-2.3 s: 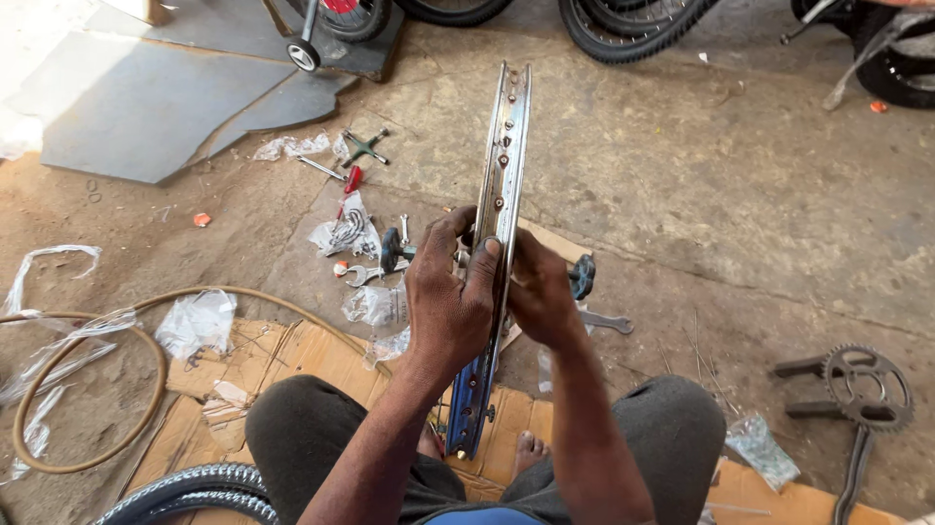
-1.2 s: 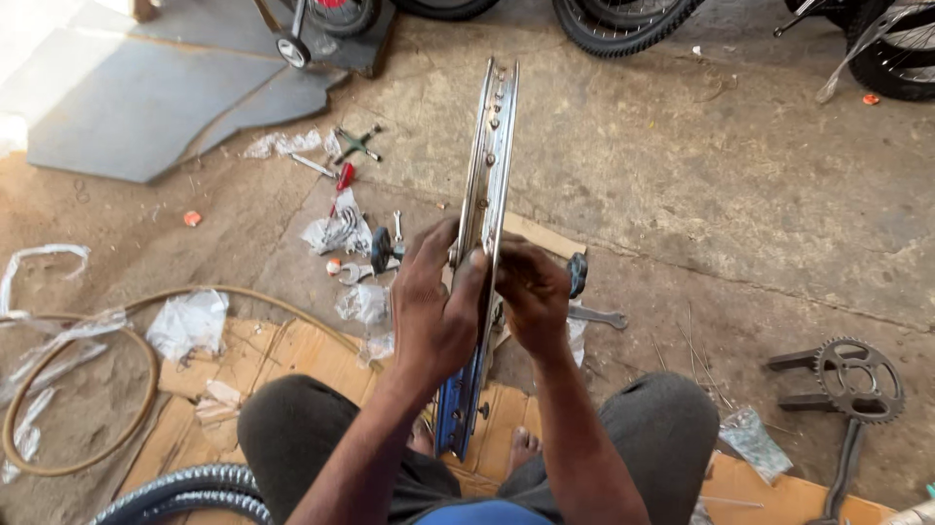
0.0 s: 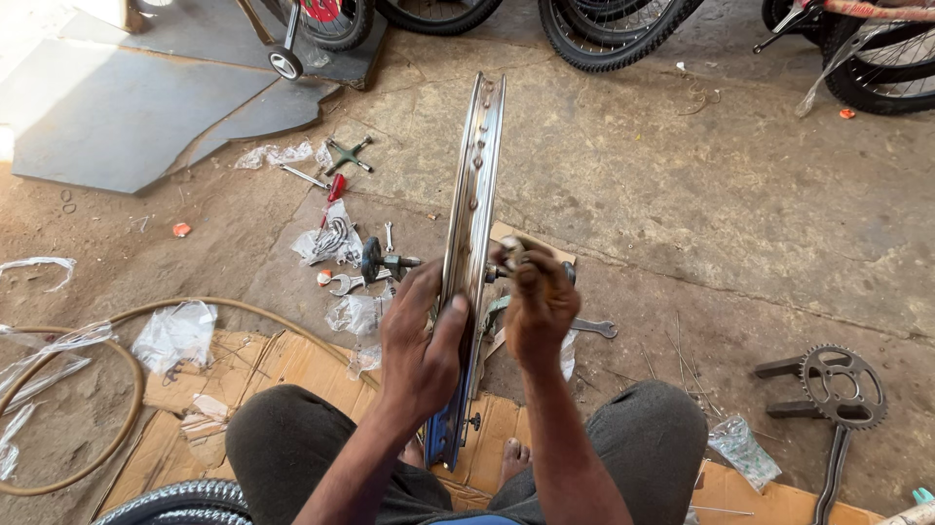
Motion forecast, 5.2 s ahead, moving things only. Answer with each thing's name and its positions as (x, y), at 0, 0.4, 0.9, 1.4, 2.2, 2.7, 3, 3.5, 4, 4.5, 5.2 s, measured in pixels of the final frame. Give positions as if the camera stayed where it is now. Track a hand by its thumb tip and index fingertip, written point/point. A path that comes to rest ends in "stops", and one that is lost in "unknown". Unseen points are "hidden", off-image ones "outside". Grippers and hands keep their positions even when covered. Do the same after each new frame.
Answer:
small round metal spoke key: (510, 251) hidden hidden hidden (496, 201) (488, 274) hidden hidden hidden hidden hidden
left hand: (455, 300)/(460, 269) (453, 272)/(447, 241) (452, 261)/(454, 235) (455, 244)/(458, 230) (455, 212)/(447, 191) (451, 294)/(447, 259) (443, 264)/(446, 233) (463, 270)/(448, 223) (441, 233)/(450, 210) (460, 275)/(456, 235) (462, 258)/(459, 229)
right hand: (520, 268)/(513, 258) (485, 284)/(477, 265) (473, 286)/(478, 265) (478, 263)/(473, 245) (498, 219)/(495, 209) (481, 272)/(480, 262) (484, 263)/(483, 249) (489, 250)/(477, 238) (486, 207)/(477, 194) (493, 273)/(491, 257) (490, 289)/(486, 269)

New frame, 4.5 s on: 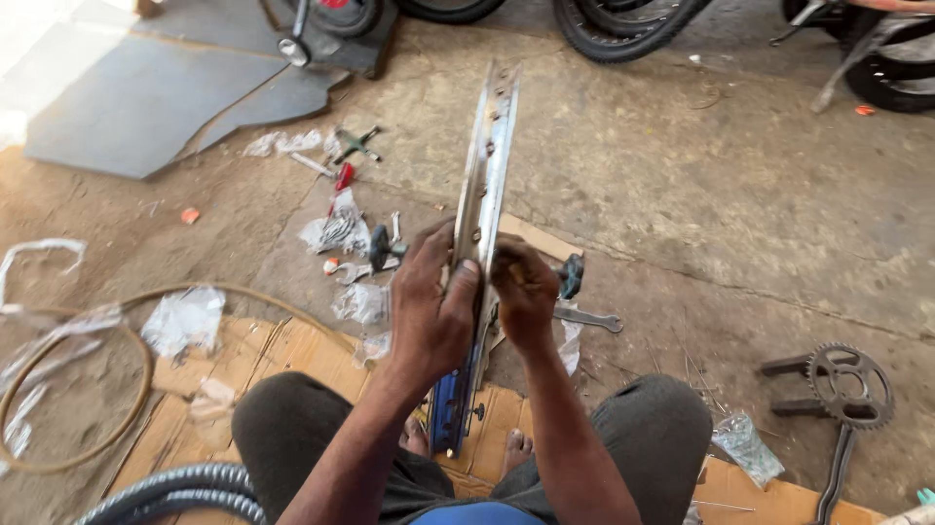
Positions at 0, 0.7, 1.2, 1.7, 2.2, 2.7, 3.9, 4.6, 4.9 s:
chrome spoked bicycle wheel: (473, 255) (472, 260) (470, 255) (475, 255) (479, 259) (474, 259) (442, 271) hidden hidden
small round metal spoke key: hidden hidden hidden hidden hidden hidden (521, 288) (507, 302) (508, 302)
left hand: (464, 264)/(460, 223) (466, 247)/(462, 217) (466, 260)/(458, 227) (469, 281)/(466, 243) (473, 251)/(464, 216) (472, 258)/(463, 218) (428, 310)/(435, 322) unknown
right hand: (496, 263)/(494, 247) (493, 279)/(489, 258) (505, 272)/(485, 261) (491, 280)/(475, 274) (501, 285)/(495, 266) (499, 247)/(477, 246) (537, 283)/(530, 286) (517, 296)/(512, 300) (519, 297)/(514, 300)

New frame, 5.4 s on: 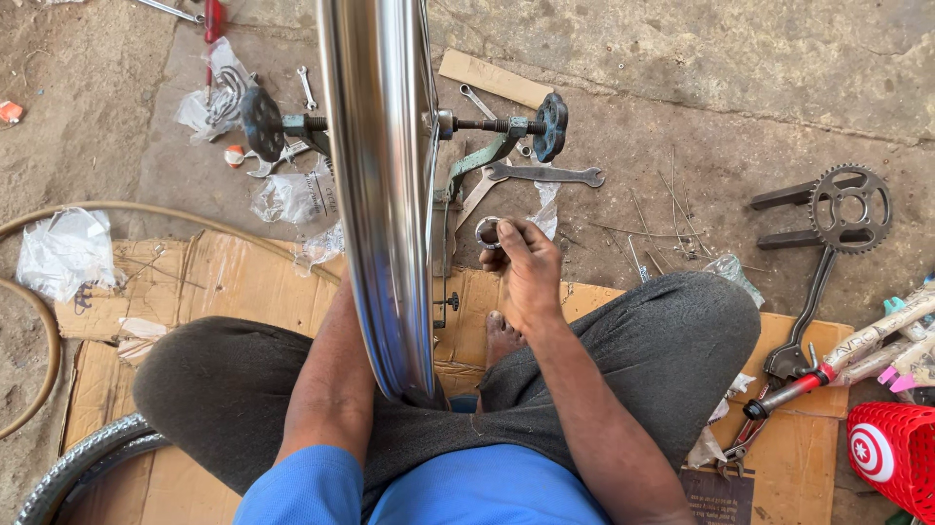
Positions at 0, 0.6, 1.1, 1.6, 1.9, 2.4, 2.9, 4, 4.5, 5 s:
small round metal spoke key: (489, 232) (487, 283) (475, 295) (468, 307) (469, 311) (445, 352) (439, 334) (448, 366) (449, 340) (459, 325)
right hand: (501, 228)/(497, 223) (496, 281)/(493, 263) (477, 293)/(473, 277) (467, 306)/(459, 290) (468, 311)/(459, 300) (447, 355)/(447, 346) (430, 367)/(439, 350) (415, 406)/(436, 379) (443, 362)/(447, 354) (467, 347)/(466, 339)

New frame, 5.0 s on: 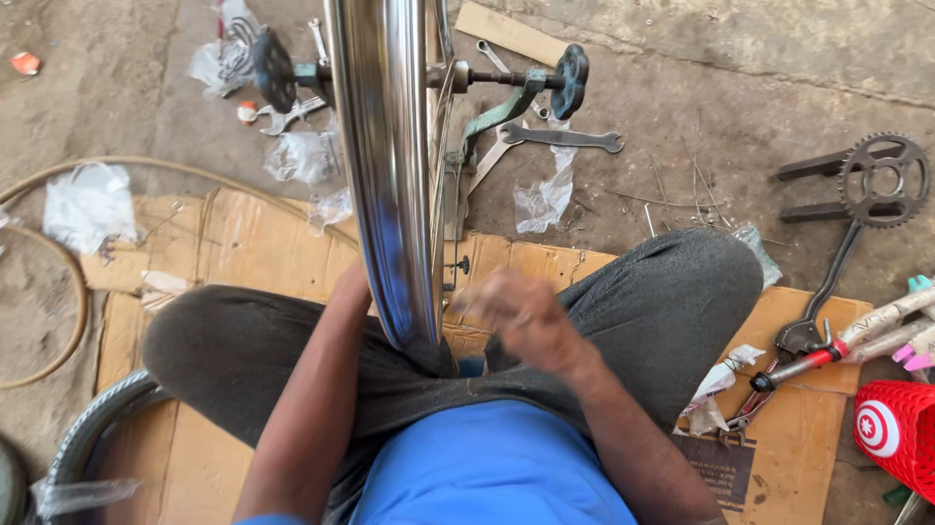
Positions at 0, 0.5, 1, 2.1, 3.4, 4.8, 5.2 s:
chrome spoked bicycle wheel: (392, 160) (439, 159) (374, 179) (377, 206) (378, 204) (382, 189) (380, 180)
small round metal spoke key: (457, 282) (471, 250) (430, 174) hidden hidden hidden hidden
left hand: (418, 245)/(424, 247) (435, 336)/(432, 333) (361, 252)/(315, 158) (371, 212)/(338, 117) (350, 212)/(319, 107) (353, 178)/(323, 81) (359, 168)/(326, 80)
right hand: (465, 305)/(465, 297) (459, 262)/(477, 244) (413, 186)/(413, 161) (392, 147)/(417, 169) (369, 158)/(390, 131) (396, 192)/(370, 146) (385, 120)/(417, 154)

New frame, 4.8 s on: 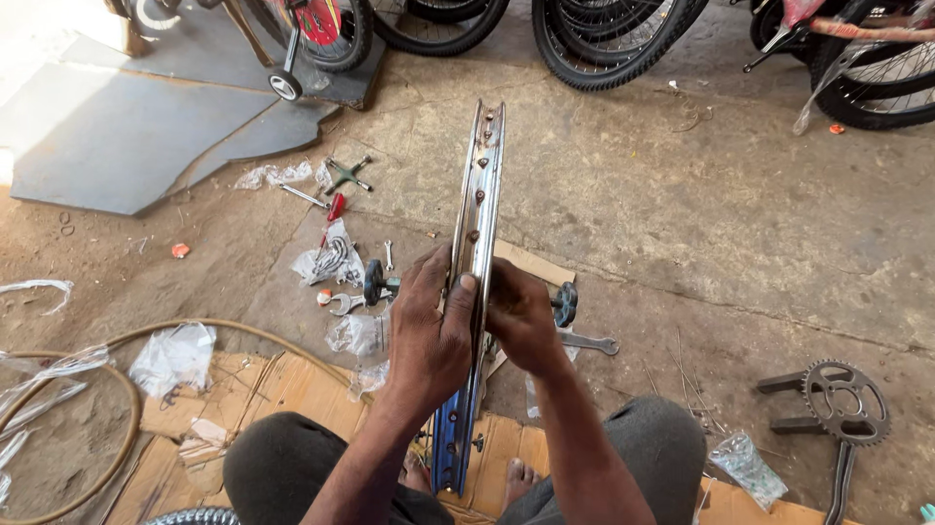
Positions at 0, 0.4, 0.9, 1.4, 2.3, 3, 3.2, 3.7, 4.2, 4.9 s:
left hand: (461, 279)/(453, 240) (462, 277)/(452, 241) (461, 274)/(456, 240) (440, 267)/(450, 238) (445, 267)/(445, 242) (461, 292)/(454, 250) (461, 294)/(453, 251) (464, 295)/(458, 254) (461, 293)/(456, 254) (460, 314)/(455, 289)
right hand: (472, 297)/(459, 275) (470, 263)/(482, 284) (494, 299)/(489, 274) (486, 267)/(461, 271) (478, 268)/(475, 276) (465, 290)/(484, 306) (458, 292)/(465, 300) (498, 303)/(465, 295) (467, 292)/(475, 283) (481, 234)/(482, 233)

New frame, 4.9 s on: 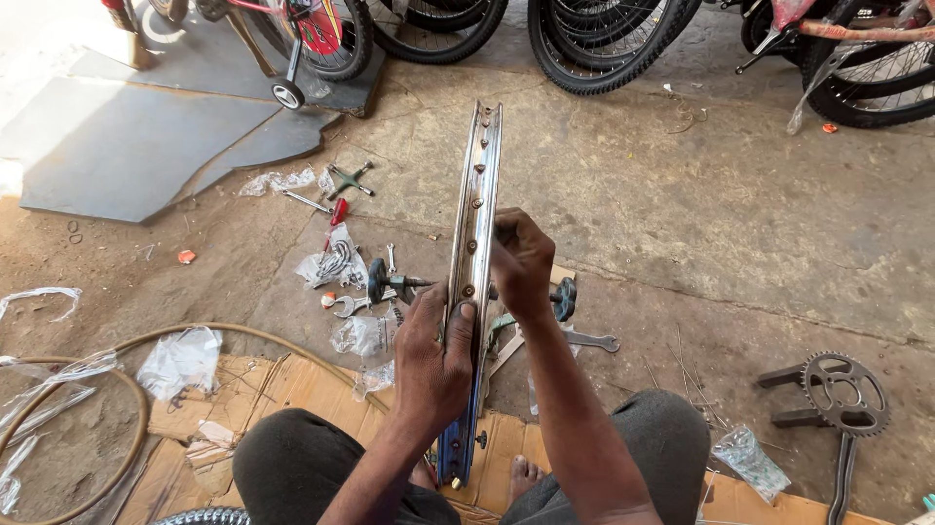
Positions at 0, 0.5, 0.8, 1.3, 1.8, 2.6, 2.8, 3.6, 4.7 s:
left hand: (463, 307)/(458, 284) (469, 298)/(476, 286) (475, 288)/(483, 294) (473, 279)/(473, 286) (462, 273)/(452, 247) (464, 275)/(454, 234) (462, 273)/(455, 235) (449, 252)/(452, 233) (466, 249)/(463, 225)
right hand: (482, 233)/(484, 232) (487, 234)/(486, 230) (486, 231)/(486, 229) (487, 234)/(486, 230) (477, 289)/(475, 273) (465, 290)/(467, 278) (467, 269)/(482, 285) (484, 288)/(486, 274) (495, 268)/(480, 259)

